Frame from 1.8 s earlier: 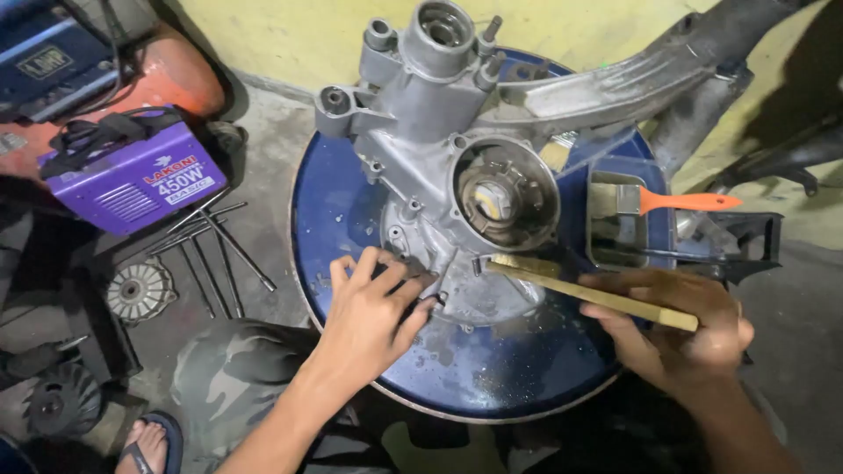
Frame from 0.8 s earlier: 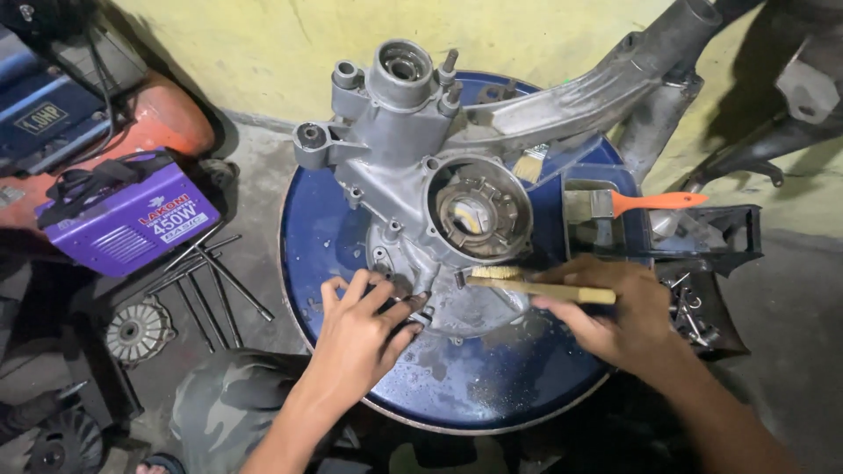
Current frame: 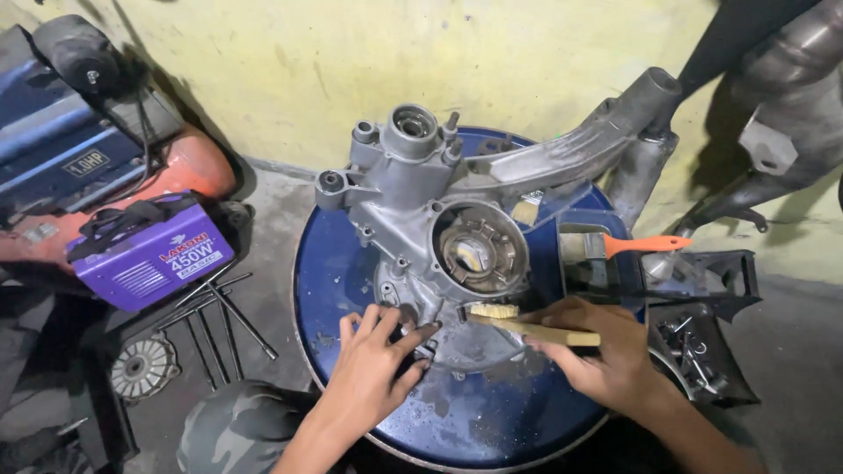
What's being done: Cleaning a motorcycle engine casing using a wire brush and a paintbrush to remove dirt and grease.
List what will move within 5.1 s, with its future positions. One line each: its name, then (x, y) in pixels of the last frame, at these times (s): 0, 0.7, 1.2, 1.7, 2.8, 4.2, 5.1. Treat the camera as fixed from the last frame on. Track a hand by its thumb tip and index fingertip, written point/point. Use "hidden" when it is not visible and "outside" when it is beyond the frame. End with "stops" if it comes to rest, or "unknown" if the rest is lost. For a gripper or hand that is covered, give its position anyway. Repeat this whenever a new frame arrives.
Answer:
wooden-handled wire brush: (528, 327) (536, 323) (540, 319) (523, 317) (522, 330) (521, 312) (507, 304)
left hand: (425, 363)/(433, 328) (426, 363)/(434, 325) (427, 364)/(433, 326) (427, 369)/(432, 329) (427, 371)/(431, 329) (443, 249)/(422, 225) (421, 240)/(408, 203)
right hand: (524, 344)/(546, 330) (530, 332)/(541, 317) (528, 329)/(541, 318) (525, 333)/(565, 305) (530, 346)/(559, 328) (530, 325)/(557, 298) (509, 314)/(534, 285)

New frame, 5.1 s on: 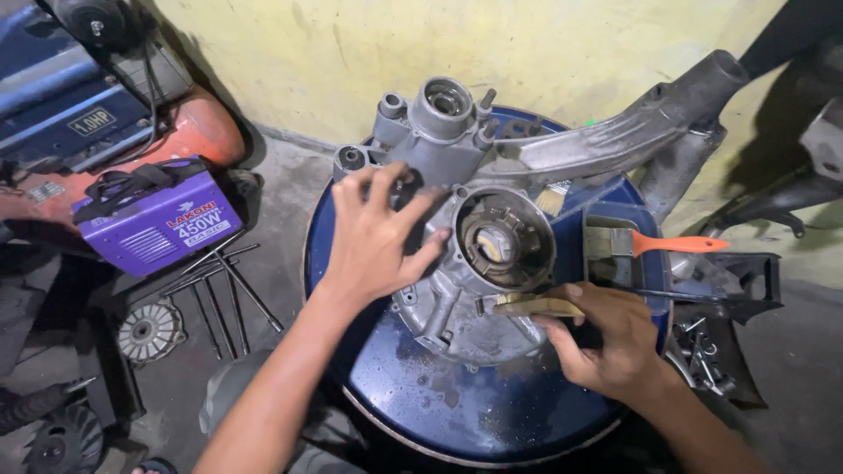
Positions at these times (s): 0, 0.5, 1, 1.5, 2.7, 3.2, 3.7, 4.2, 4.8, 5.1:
wooden-handled wire brush: (536, 307) (536, 307) (539, 308) (543, 310) (549, 308) (550, 307) (552, 308) stops
left hand: (449, 231)/(437, 190) (459, 222)/(434, 210) (449, 224)/(441, 189) (448, 231)/(441, 199) (446, 232)/(421, 223) (438, 227)/(419, 207) (439, 230)/(423, 213) (438, 232)/(423, 207) (434, 247)/(430, 209) (414, 236)/(417, 187)
right hand: (536, 317)/(570, 291) (534, 317)/(570, 291) (544, 321)/(577, 293) (544, 320)/(582, 296) (548, 320)/(586, 295) (549, 320)/(587, 295) (550, 317)/(584, 283) (559, 319)/(594, 286) (552, 322)/(595, 295) (562, 323)/(606, 291)

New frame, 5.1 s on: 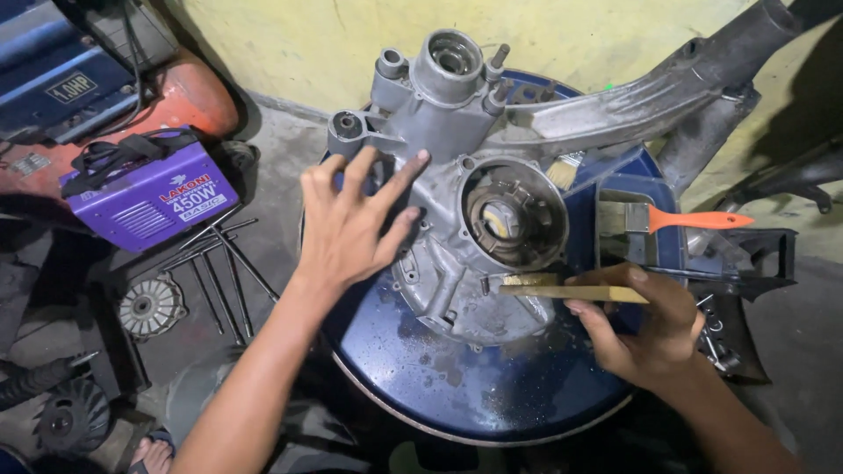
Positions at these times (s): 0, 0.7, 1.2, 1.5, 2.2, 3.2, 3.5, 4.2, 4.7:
wooden-handled wire brush: (573, 291) (634, 236) (660, 129) (616, 152) (654, 167) (664, 195) (679, 210) (698, 228) (701, 273)
left hand: (418, 211)/(421, 157) (409, 191)/(397, 132) (446, 221)/(444, 167) (454, 202)/(456, 146) (483, 187)/(482, 126) (440, 217)/(439, 168) (413, 208)/(411, 170) (430, 248)/(436, 209) (437, 257)/(436, 225)
right hand: (576, 306)/(629, 275) (685, 240)/(802, 200) (682, 160)/(753, 143) (673, 151)/(752, 121) (707, 172)/(772, 172) (727, 201)/(803, 189) (738, 217)/(811, 201) (747, 240)/(842, 205) (808, 281)/(756, 249)

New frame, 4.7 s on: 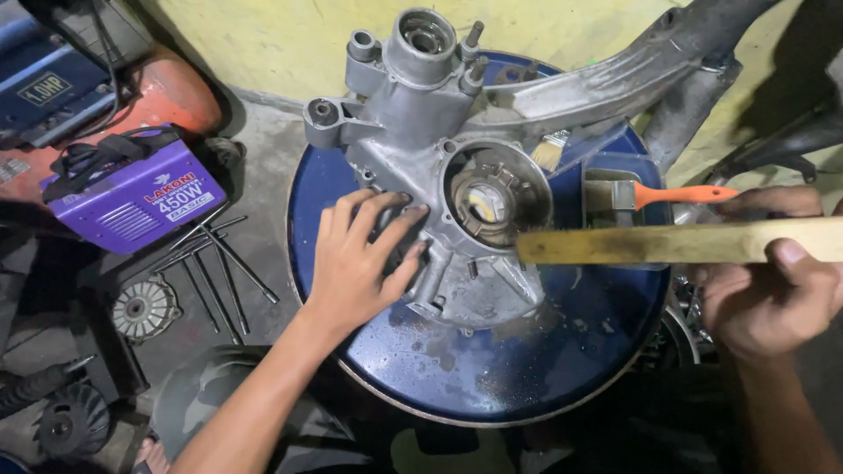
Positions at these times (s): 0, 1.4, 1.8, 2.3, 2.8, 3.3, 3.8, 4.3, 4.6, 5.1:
wooden-handled wire brush: (685, 244) (625, 248) (628, 254) (599, 259) (598, 267) (576, 292) (568, 290) (568, 291) (568, 289) (561, 284)
left hand: (422, 242)/(419, 209) (476, 242)/(463, 225) (485, 250)/(462, 230) (446, 234)/(462, 223) (451, 233)/(435, 222) (457, 220)/(441, 224) (459, 224)/(448, 212) (449, 244)/(443, 193) (440, 237)/(434, 185) (443, 243)/(433, 189)
right hand: (788, 244)/(738, 216) (677, 240)/(687, 218) (671, 257)/(694, 230) (627, 250)/(645, 230) (638, 261)/(646, 245) (627, 299)/(604, 285) (615, 290)/(614, 301) (614, 290)/(606, 291) (611, 287)/(598, 287) (610, 268)/(590, 277)

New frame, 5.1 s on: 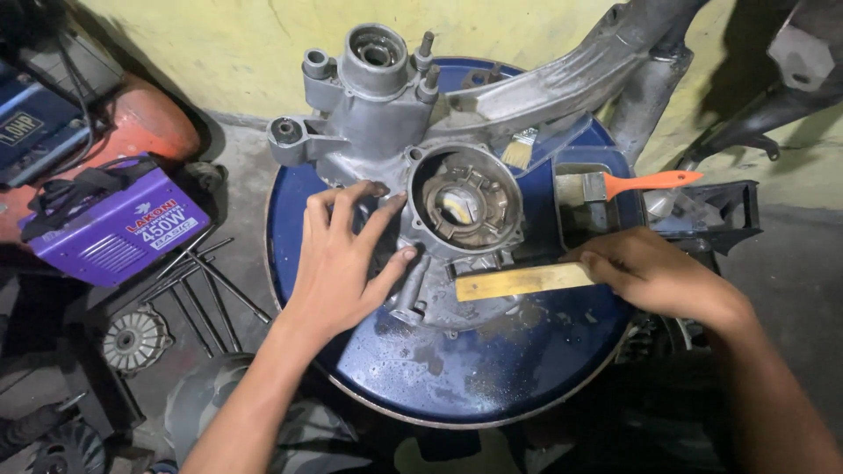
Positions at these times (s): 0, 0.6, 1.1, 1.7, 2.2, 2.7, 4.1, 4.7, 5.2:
wooden-handled wire brush: (537, 279) (538, 276) (538, 277) (536, 276) (537, 275) (535, 277) (648, 213) (629, 213) (589, 295)
left hand: (412, 248)/(399, 196) (414, 252)/(401, 198) (414, 253)/(402, 199) (415, 255)/(403, 199) (416, 257)/(404, 197) (416, 257)/(404, 198) (481, 342)/(487, 297) (501, 333)/(516, 322) (494, 331)/(509, 320)
right hand: (581, 259)/(565, 270) (579, 251)/(573, 255) (584, 254)/(575, 259) (578, 256)/(577, 257) (587, 235)/(595, 233) (588, 243)/(590, 237) (678, 235)/(688, 208) (660, 235)/(668, 210) (617, 324)/(628, 295)

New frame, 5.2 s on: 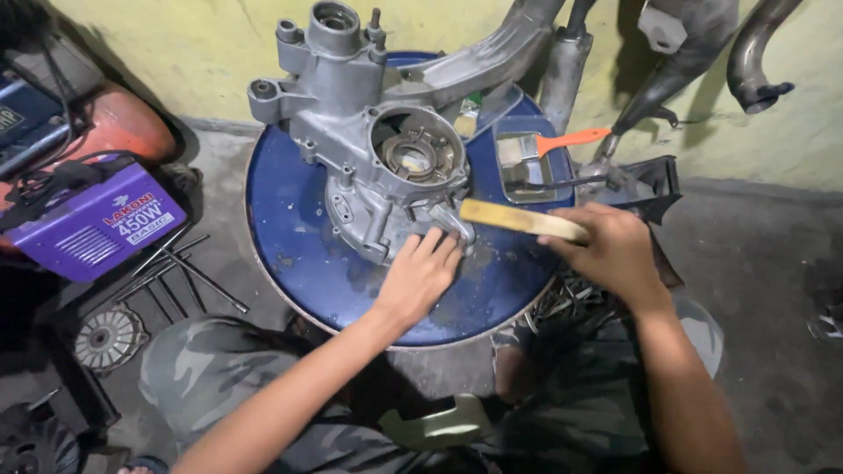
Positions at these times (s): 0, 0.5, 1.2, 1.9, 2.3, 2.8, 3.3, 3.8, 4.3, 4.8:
wooden-handled wire brush: (523, 221) (496, 235) (505, 226) (501, 222) (492, 231) (491, 234) (522, 249) (518, 234) (481, 232) (523, 246)
left hand: (448, 259)/(459, 248) (437, 263)/(430, 248) (446, 256)/(447, 241) (446, 263)/(452, 253) (416, 263)/(422, 251) (411, 253)/(419, 240) (433, 261)/(434, 228) (432, 258)/(443, 252) (433, 274)/(424, 281) (452, 259)/(436, 214)
right hand: (546, 242)/(552, 217) (526, 268)/(523, 245) (532, 258)/(529, 235) (531, 251)/(526, 226) (525, 267)/(521, 245) (529, 275)/(525, 253) (560, 271)/(544, 242) (558, 259)/(542, 225) (513, 260)/(509, 238) (564, 269)/(544, 239)

